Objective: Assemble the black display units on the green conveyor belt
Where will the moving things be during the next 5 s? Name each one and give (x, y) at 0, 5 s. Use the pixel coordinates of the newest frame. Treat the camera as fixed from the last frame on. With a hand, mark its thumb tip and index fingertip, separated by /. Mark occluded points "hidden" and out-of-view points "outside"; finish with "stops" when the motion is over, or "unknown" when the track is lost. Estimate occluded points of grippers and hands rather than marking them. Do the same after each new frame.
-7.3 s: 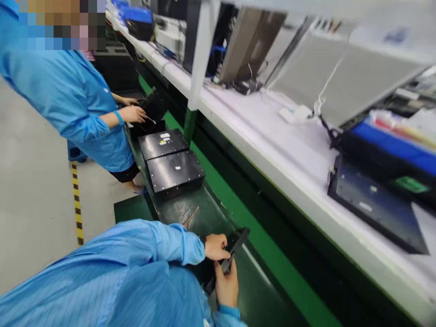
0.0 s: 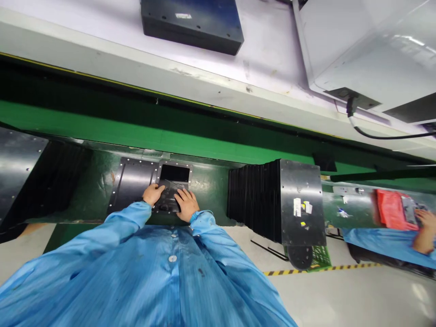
black metal cover plate: (133, 184) (172, 190)
left hand: (166, 188)/(163, 189) (158, 196)/(156, 194)
right hand: (178, 214)/(173, 195) (183, 190)/(185, 185)

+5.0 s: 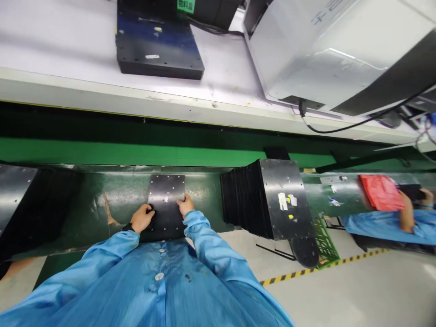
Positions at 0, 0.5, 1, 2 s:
black metal cover plate: (166, 203) (167, 203) (224, 206) (306, 196)
right hand: (177, 201)/(179, 197) (179, 207)/(185, 196) (254, 218)/(259, 198) (315, 213)/(306, 203)

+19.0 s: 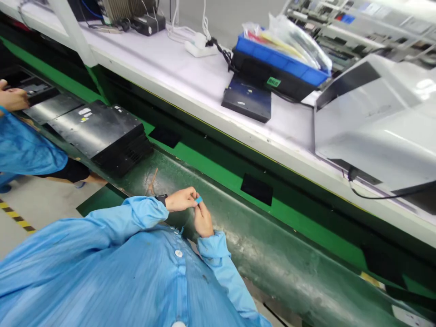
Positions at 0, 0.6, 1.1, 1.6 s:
blue anti-static strap with cord: (199, 201) (166, 163) (205, 168) (202, 186)
left hand: (200, 206)/(196, 200) (183, 182)/(182, 181) (210, 181)/(206, 182) (186, 153)/(185, 154)
right hand: (195, 205)/(193, 197) (190, 172)/(205, 169) (212, 160)/(228, 162) (192, 168)/(191, 176)

